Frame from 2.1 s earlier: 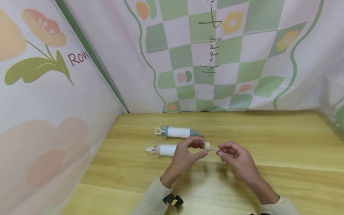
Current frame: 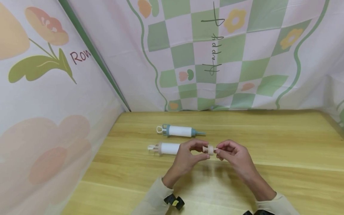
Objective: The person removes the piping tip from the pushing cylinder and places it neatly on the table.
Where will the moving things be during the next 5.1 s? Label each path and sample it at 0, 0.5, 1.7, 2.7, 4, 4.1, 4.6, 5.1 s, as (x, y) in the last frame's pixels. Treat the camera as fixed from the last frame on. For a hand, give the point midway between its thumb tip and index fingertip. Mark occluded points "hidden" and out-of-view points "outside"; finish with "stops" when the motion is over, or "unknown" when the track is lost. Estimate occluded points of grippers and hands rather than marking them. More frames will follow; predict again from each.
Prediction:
pink piping tip: (207, 150) (207, 150) (205, 149) (206, 149) (211, 150) (212, 149) (214, 149) (215, 148)
pink screw ring: (211, 150) (211, 150) (210, 148) (211, 149) (221, 148) (223, 148) (231, 145) (232, 146)
right hand: (224, 150) (223, 151) (219, 145) (219, 147) (229, 146) (230, 146) (239, 143) (239, 144)

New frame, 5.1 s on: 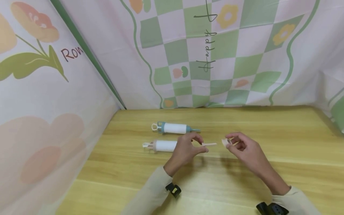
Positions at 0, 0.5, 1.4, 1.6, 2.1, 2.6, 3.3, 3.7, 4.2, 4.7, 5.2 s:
pink piping tip: (209, 145) (211, 145) (213, 145) (214, 147) (213, 148) (212, 150) stops
pink screw ring: (226, 143) (228, 144) (228, 147) (227, 149) stops
left hand: (212, 147) (215, 147) (217, 147) (217, 148) (215, 149) (215, 151) (215, 152) (216, 152) (216, 150) (213, 146) (205, 142)
right hand: (233, 140) (235, 142) (233, 145) (232, 147) (231, 149) (231, 149) (231, 150) (233, 148) (235, 148) (235, 145) (224, 140)

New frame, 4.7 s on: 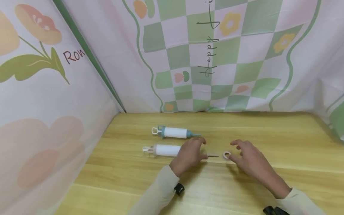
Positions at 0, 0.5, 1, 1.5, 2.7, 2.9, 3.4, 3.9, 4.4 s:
left hand: (214, 150) (205, 146) (188, 138) (177, 133) (163, 128) (161, 128) (161, 127) (162, 129) (167, 129)
right hand: (235, 150) (225, 145) (215, 140) (213, 136) (213, 131) (211, 130) (210, 130) (206, 131) (203, 130)

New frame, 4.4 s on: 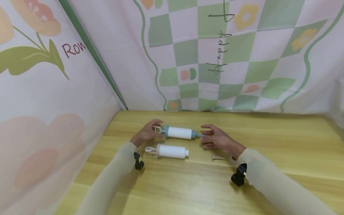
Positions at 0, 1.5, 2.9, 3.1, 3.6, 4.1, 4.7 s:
white piping cylinder with blue handle end: (179, 133) (180, 134) (181, 130) (183, 130) (191, 128) (199, 128) (203, 134)
blue screw ring with piping tip: (195, 134) (195, 136) (198, 132) (200, 131) (208, 130) (218, 129) (223, 135)
left hand: (171, 129) (175, 133) (176, 129) (177, 128) (183, 126) (190, 125) (193, 130)
right hand: (209, 131) (202, 134) (205, 131) (207, 130) (215, 128) (224, 128) (230, 133)

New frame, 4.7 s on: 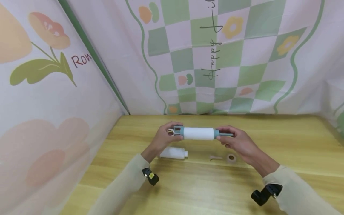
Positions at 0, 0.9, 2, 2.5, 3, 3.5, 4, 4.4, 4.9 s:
white piping cylinder with blue handle end: (197, 133) (199, 140) (200, 142) (198, 144) stops
blue screw ring with piping tip: (217, 134) (221, 141) (221, 143) (218, 145) (218, 144) stops
left hand: (190, 131) (190, 139) (191, 141) (190, 141) (189, 141) stops
right hand: (224, 132) (230, 137) (227, 141) (225, 142) (225, 143) (225, 142) (225, 140) (224, 141) (223, 144)

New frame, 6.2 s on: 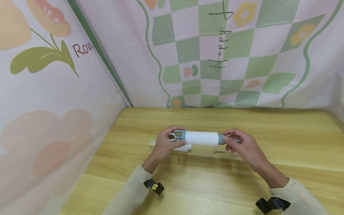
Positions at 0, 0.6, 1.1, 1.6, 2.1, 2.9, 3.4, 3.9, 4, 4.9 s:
white piping cylinder with blue handle end: (200, 138) (200, 138) (199, 138) (200, 139) (200, 139) (200, 138) (200, 138) (198, 137) (198, 137) (190, 129)
left hand: (192, 136) (191, 136) (191, 136) (191, 137) (191, 136) (192, 136) (192, 137) (190, 136) (189, 135) (183, 128)

